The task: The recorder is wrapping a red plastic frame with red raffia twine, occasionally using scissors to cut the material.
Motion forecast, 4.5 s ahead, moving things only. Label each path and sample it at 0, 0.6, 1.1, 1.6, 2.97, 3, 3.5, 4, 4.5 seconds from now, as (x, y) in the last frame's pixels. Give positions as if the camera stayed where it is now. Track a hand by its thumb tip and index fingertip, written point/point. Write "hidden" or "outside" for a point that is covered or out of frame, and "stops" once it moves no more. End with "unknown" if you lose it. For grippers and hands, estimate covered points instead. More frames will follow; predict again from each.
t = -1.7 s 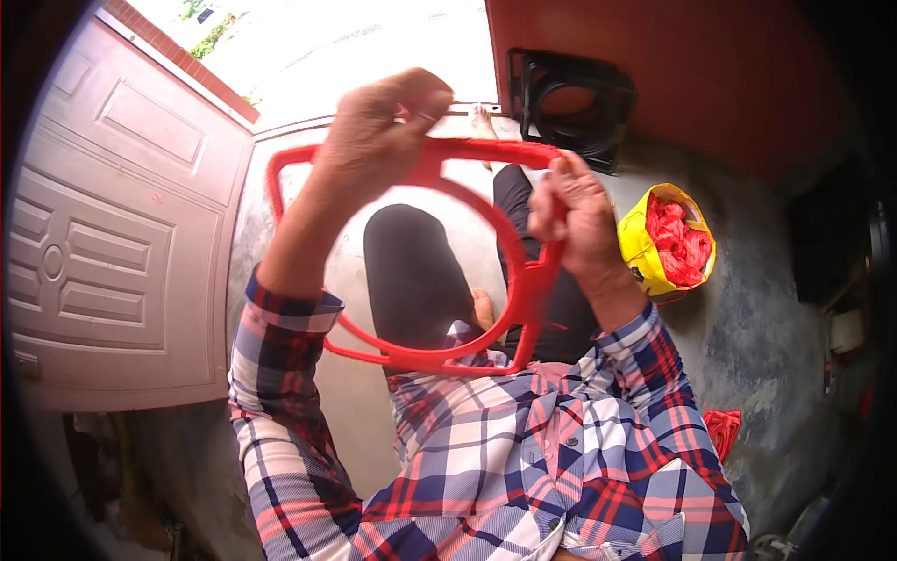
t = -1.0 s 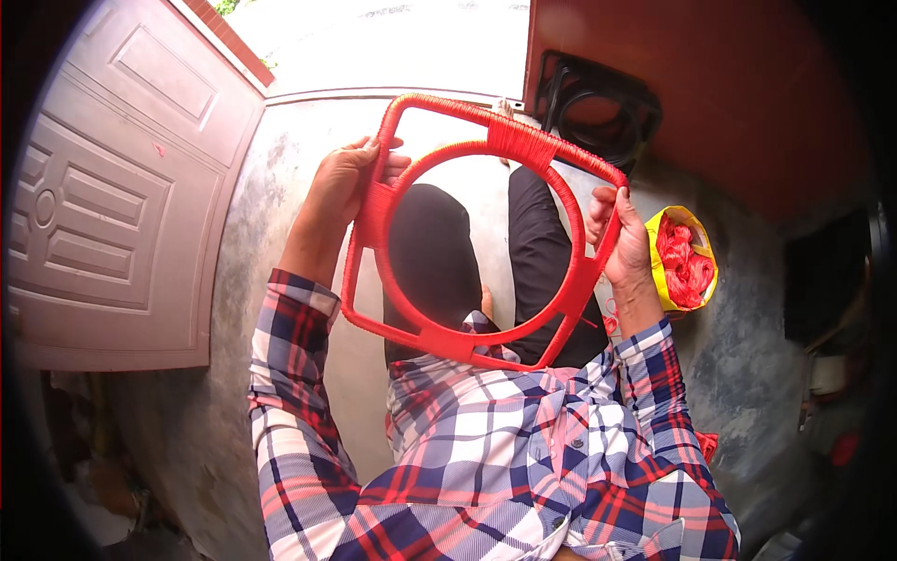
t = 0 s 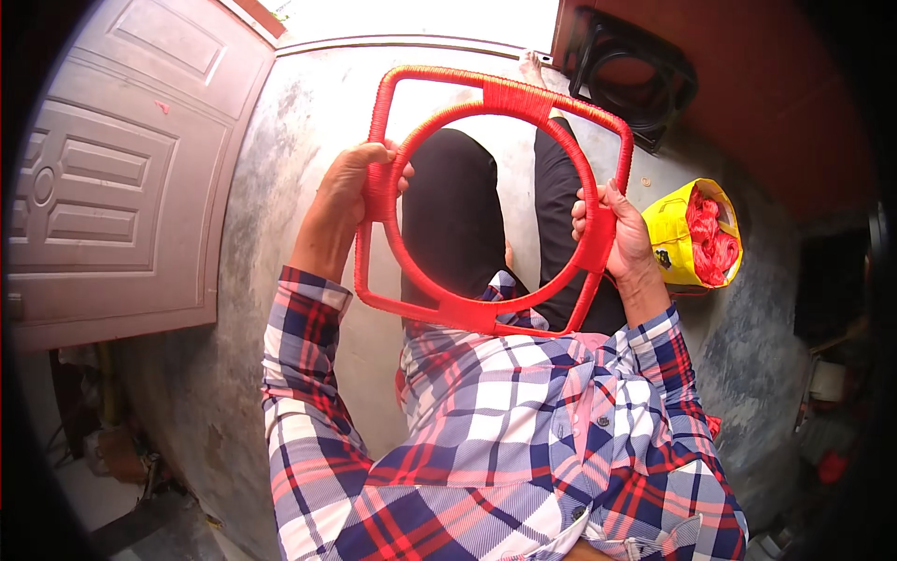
red twine-wrapped square frame: (492, 205) (493, 205) (506, 208) (519, 191) (573, 190) (573, 190) (583, 196) (585, 203) (715, 198)
left hand: (392, 149)/(397, 147) (375, 152)/(399, 149) (386, 185)/(414, 181) (391, 186)/(404, 186) (523, 273)/(525, 261) (524, 273)/(524, 262) (525, 289)/(525, 284) (514, 293)/(528, 284) (525, 228)/(528, 198)
right hand: (615, 182)/(584, 192) (611, 186)/(582, 195) (612, 182)/(588, 192) (605, 204)/(579, 201) (602, 204)/(579, 201) (601, 204)/(579, 201) (597, 208)/(576, 203) (592, 213)/(575, 208) (652, 217)/(631, 204)

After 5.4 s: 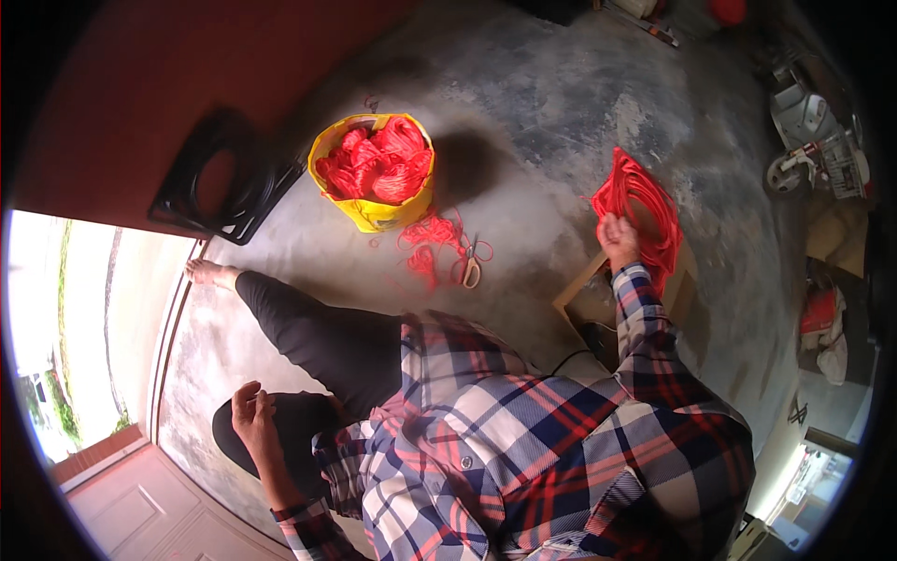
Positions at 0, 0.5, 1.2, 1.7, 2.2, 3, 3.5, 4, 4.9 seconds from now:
bundle of red raffia twine: hidden (412, 182) (377, 206) (328, 359) (241, 452) (276, 498) (289, 511) (284, 478) (357, 407)
left hand: (260, 391)/(256, 384) (270, 413)/(269, 409) (310, 385)/(303, 374) (349, 363)/(338, 338) (248, 441)/(241, 438) (279, 490)/(277, 489) (296, 502)/(290, 503) (288, 470)/(275, 473) (367, 399)/(361, 402)
right hand: (620, 215)/(614, 214) (408, 187)/(405, 188) (394, 209)/(373, 188) (371, 325)/(363, 321) (480, 269)/(482, 274) (418, 263)/(420, 265) (417, 251)/(434, 251) (431, 278)/(433, 282) (367, 393)/(365, 384)

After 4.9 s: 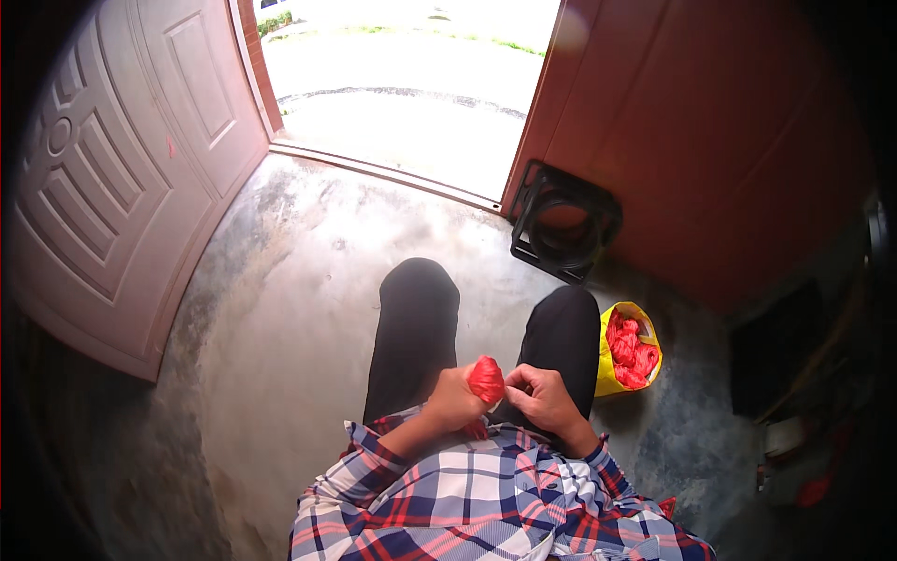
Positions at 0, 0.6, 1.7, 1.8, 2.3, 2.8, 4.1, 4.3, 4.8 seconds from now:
bundle of red raffia twine: (484, 387) (480, 394) (468, 394) (465, 391) (464, 398) (473, 389) (469, 389) (470, 380) (482, 367)
left hand: (501, 393)/(492, 390) (502, 396)/(491, 397) (481, 388)/(477, 389) (481, 388)/(479, 386) (480, 397)/(475, 394) (497, 384)/(495, 370) (486, 384)/(481, 382) (489, 377)/(485, 374) (494, 372)/(485, 357)
right hand: (506, 391)/(507, 387) (497, 387)/(497, 386) (501, 395)/(499, 397) (503, 389)/(501, 391) (503, 399)/(501, 400) (513, 379)/(509, 382) (537, 364)/(526, 367) (509, 404)/(500, 411) (523, 385)/(525, 335)

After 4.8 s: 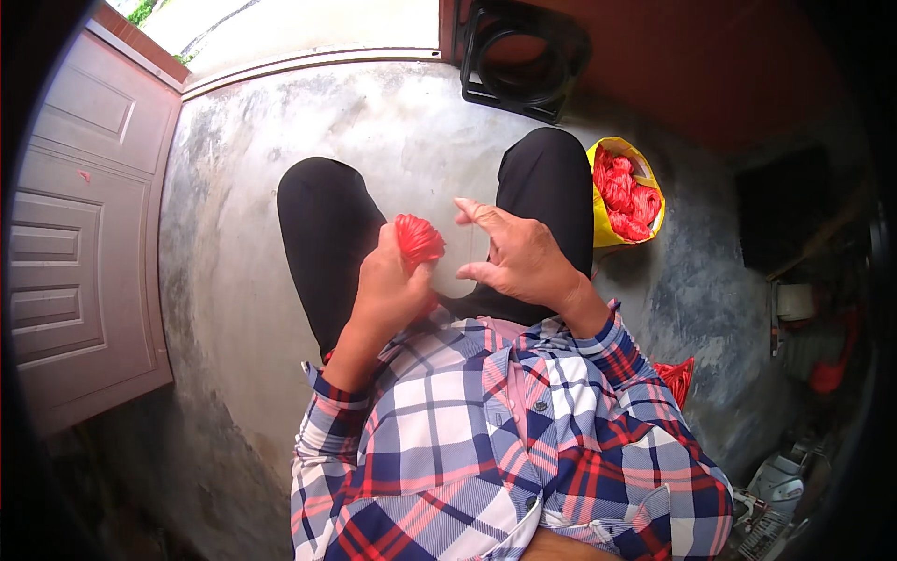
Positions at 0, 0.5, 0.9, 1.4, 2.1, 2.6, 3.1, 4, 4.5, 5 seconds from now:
bundle of red raffia twine: (418, 252) (448, 284) (408, 271) (457, 296) (421, 278) (458, 298) (436, 269) (612, 239) (621, 251) (627, 245)
left hand: (432, 256)/(419, 239) (443, 300)/(446, 271) (414, 247)/(418, 240) (458, 306)/(462, 282) (419, 255)/(428, 243) (452, 299)/(442, 283) (443, 244)/(448, 236) (474, 95)/(469, 79) (495, 42)/(492, 14) (489, 45)/(493, 15)
right hand: (468, 267)/(460, 206) (461, 303)/(449, 276) (471, 291)/(478, 297) (455, 228)/(466, 240) (450, 289)/(450, 290) (458, 250)/(464, 258) (474, 246)/(475, 217) (645, 221)/(609, 201) (654, 254)/(602, 223) (657, 255)/(613, 224)

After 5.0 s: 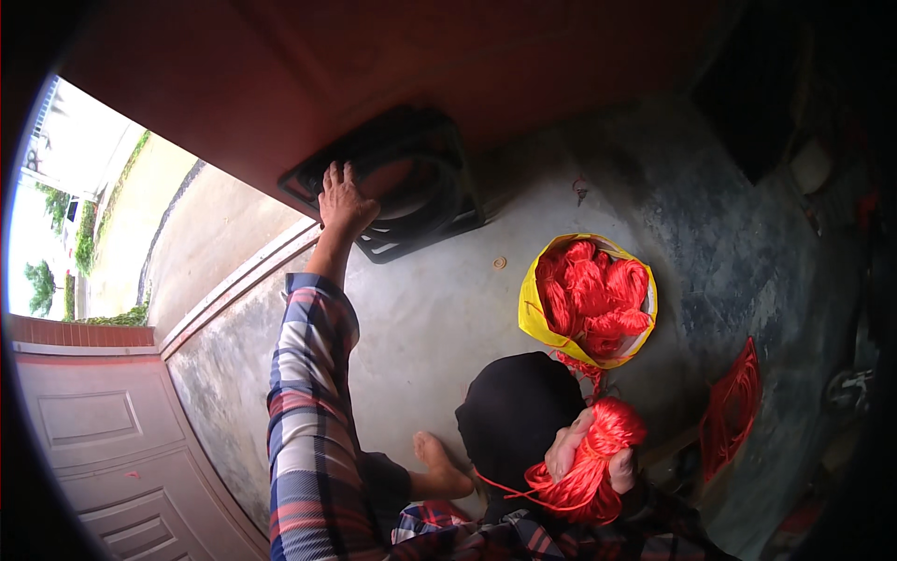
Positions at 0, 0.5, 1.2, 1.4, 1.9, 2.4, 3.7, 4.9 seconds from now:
bundle of red raffia twine: (591, 461) (590, 458) (591, 443) (589, 439) (592, 400) (550, 462) (459, 519) (410, 525)
black plastic square frame: (385, 185) (389, 187) (429, 298) (395, 317) (328, 432) (390, 482) (393, 484) (413, 512)
left hand: (363, 199)/(345, 159) (372, 205)/(355, 166) (409, 334)/(409, 332) (368, 343)/(369, 334) (286, 491)/(301, 480) (332, 519)/(346, 514) (338, 543)/(308, 512) (393, 529)/(407, 515)
right hand: (629, 461)/(575, 426) (627, 456)/(573, 423) (625, 419)/(580, 395) (619, 413)/(582, 388) (597, 376)/(588, 359) (537, 460)/(515, 435) (430, 523)/(424, 503) (373, 514)/(365, 506)

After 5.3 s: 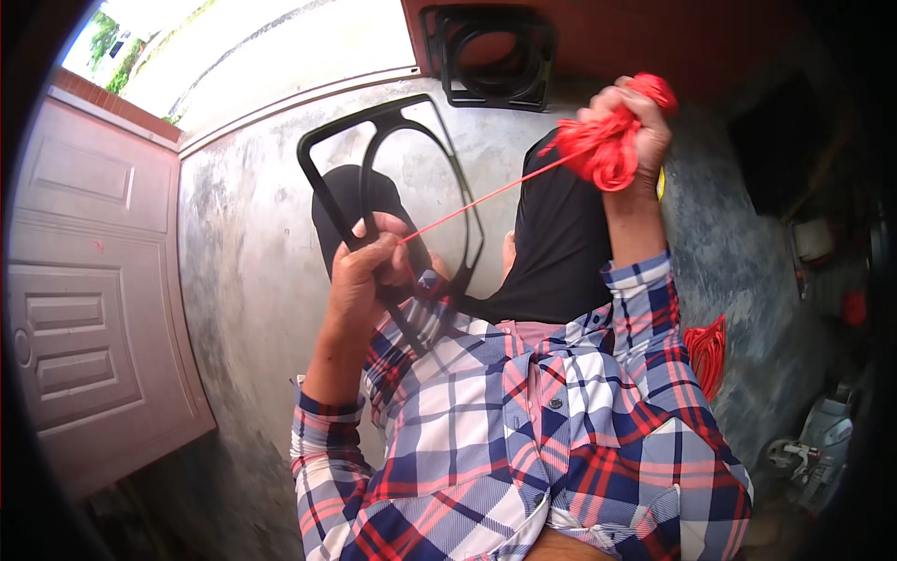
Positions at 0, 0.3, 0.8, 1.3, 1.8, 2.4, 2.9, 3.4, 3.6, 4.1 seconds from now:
bundle of red raffia twine: (617, 135) (504, 220) (536, 210) (487, 248) (472, 245) (470, 258) (443, 227) (439, 236) (446, 240) (464, 236)
black plastic square frame: (415, 217) (420, 209) (419, 206) (429, 202) (443, 197) (442, 202) (465, 186) (455, 201) (463, 201) (478, 201)
left hand: (393, 233)/(402, 225) (415, 237)/(419, 227) (417, 244)/(419, 234) (433, 245)/(436, 234) (419, 240)/(419, 215) (417, 248)/(416, 231) (419, 256)/(423, 256) (391, 246)/(393, 225) (402, 236)/(393, 219) (424, 230)/(406, 213)
right hand: (626, 95)/(625, 93) (474, 211)/(473, 185) (509, 200)/(515, 177) (457, 254)/(456, 224) (444, 235)/(449, 210) (437, 261)/(437, 233) (405, 235)/(407, 204) (399, 240)/(423, 216) (409, 248)/(433, 220) (423, 242)/(455, 220)

